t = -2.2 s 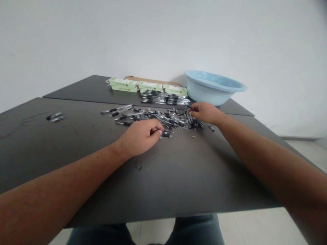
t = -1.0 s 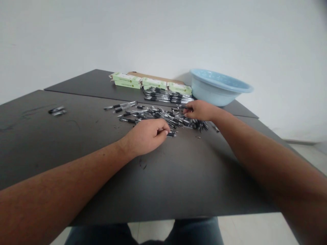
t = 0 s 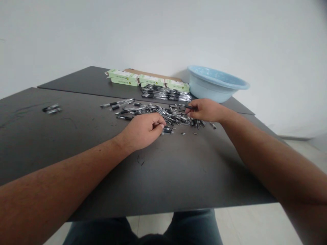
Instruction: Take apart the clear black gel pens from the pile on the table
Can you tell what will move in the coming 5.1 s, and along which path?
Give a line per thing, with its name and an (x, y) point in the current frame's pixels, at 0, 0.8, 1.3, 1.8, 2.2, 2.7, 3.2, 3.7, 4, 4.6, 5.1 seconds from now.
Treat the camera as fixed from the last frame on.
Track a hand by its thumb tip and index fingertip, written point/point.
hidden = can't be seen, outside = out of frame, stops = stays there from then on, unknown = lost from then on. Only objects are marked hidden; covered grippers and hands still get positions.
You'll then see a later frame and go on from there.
clear gel pen with black grip: (192, 108) (204, 117) (180, 102) (178, 106) (190, 114) (191, 121) (180, 97) (177, 100) (182, 98) (195, 123) (174, 102)
small silver pen tip: hidden hidden hidden hidden (185, 118) (186, 129) stops
left hand: (162, 127)/(164, 127) (161, 128)/(164, 128) (161, 129)/(164, 129) (161, 130)/(166, 130) (162, 129)/(166, 129) (162, 129)/(165, 129) (162, 130)/(166, 131) stops
right hand: (190, 115)/(187, 114) (200, 123)/(197, 122) (179, 109)/(176, 107) (178, 111)/(176, 110) (189, 120)/(186, 119) (191, 128)/(186, 126) (179, 101)/(179, 101) (176, 107)/(177, 105) (180, 104)/(182, 104) (194, 129)/(193, 128) (173, 108)/(173, 106)

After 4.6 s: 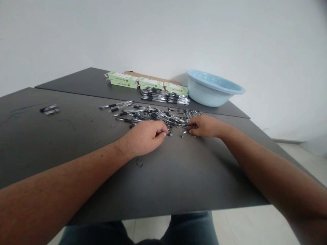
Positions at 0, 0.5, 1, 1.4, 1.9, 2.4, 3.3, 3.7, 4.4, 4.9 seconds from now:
clear gel pen with black grip: (193, 126) (173, 106) (170, 105) (181, 105) (182, 107) (182, 107) (204, 126) (190, 108) (179, 110) (177, 110)
right hand: (193, 132)/(192, 131) (172, 111)/(172, 109) (169, 112)/(170, 110) (180, 111)/(180, 110) (183, 113)/(181, 111) (182, 112)/(181, 111) (204, 133)/(200, 131) (189, 113)/(187, 113) (180, 115)/(177, 115) (175, 114)/(176, 115)

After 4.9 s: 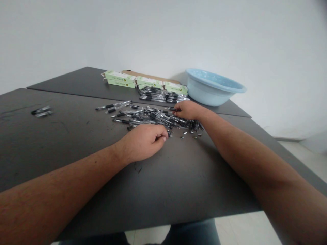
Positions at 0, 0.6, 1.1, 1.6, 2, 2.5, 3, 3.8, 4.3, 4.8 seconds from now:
clear gel pen with black grip: (177, 110) (175, 110) (183, 107) (214, 127) (210, 129) (196, 131) (187, 136) (195, 131) stops
small silver pen tip: hidden hidden hidden (209, 132) (206, 133) (187, 136) (175, 142) (168, 134) stops
left hand: (162, 138)/(166, 140) (162, 139)/(166, 140) (162, 139)/(166, 140) (163, 139)/(165, 139) (163, 139)/(165, 139) (170, 140)/(175, 133) (174, 144)/(176, 143) (168, 137)/(168, 135) stops
right hand: (175, 114)/(175, 115) (175, 117)/(173, 115) (182, 113)/(183, 113) (212, 132)/(211, 132) (208, 134)/(207, 133) (189, 138)/(189, 138) (177, 146)/(179, 144) (187, 135)/(186, 135) stops

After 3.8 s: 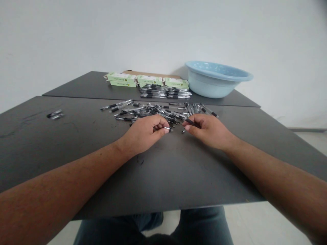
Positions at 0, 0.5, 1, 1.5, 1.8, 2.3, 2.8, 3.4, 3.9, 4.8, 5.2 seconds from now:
clear gel pen with black grip: (194, 124) (193, 125) (193, 125) (193, 126) (190, 126) (187, 128) (185, 130) stops
right hand: (186, 128)/(186, 128) (186, 128)/(185, 129) (185, 129)/(184, 130) (186, 131)/(184, 129) (187, 129)/(184, 129) (187, 131)/(184, 132) (185, 133)/(181, 134) (184, 135)/(180, 134) (185, 134)/(180, 133) (186, 134)/(182, 133) (186, 135)/(184, 134)

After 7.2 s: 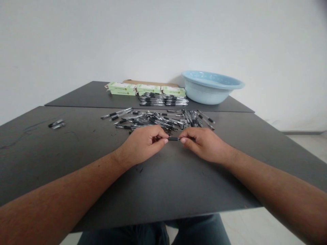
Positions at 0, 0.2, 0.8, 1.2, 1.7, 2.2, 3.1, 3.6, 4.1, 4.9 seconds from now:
clear gel pen with black grip: (180, 139) (181, 139) (180, 139) (180, 139) (180, 140) (181, 140) (181, 140) (181, 140) (181, 140) (190, 110)
clear pen cap: hidden hidden hidden hidden hidden hidden hidden hidden (180, 112) (174, 113)
right hand: (183, 141)/(180, 140) (183, 142)/(181, 141) (183, 142)/(181, 142) (183, 142)/(180, 140) (182, 142)/(180, 144) (182, 144)/(181, 141) (182, 143)/(180, 143) (181, 143)/(180, 142) (181, 143)/(178, 142) (186, 115)/(186, 115)

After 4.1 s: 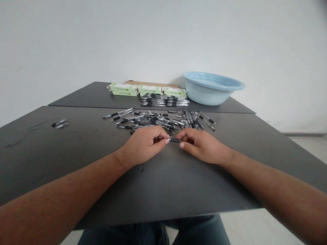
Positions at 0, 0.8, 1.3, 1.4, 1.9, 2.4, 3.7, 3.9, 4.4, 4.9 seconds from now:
clear gel pen with black grip: (181, 141) (191, 111) (173, 109) (173, 108) (188, 113) (185, 137) (182, 138) stops
clear pen cap: (181, 113) (174, 113) (172, 114) (172, 113) (180, 119) (170, 142) (167, 137) (167, 138) stops
left hand: (166, 141)/(167, 141) (165, 139)/(166, 139) (166, 141)/(168, 141) (166, 141)/(169, 141) (165, 135)/(168, 131) (169, 142)/(172, 139) (167, 140)/(167, 136) (167, 141)/(167, 137) stops
right hand: (182, 144)/(179, 143) (186, 116)/(187, 116) (172, 113)/(173, 112) (172, 113)/(174, 111) (181, 119)/(185, 121) (177, 144)/(180, 140) (183, 140)/(177, 139) (183, 141)/(176, 140) stops

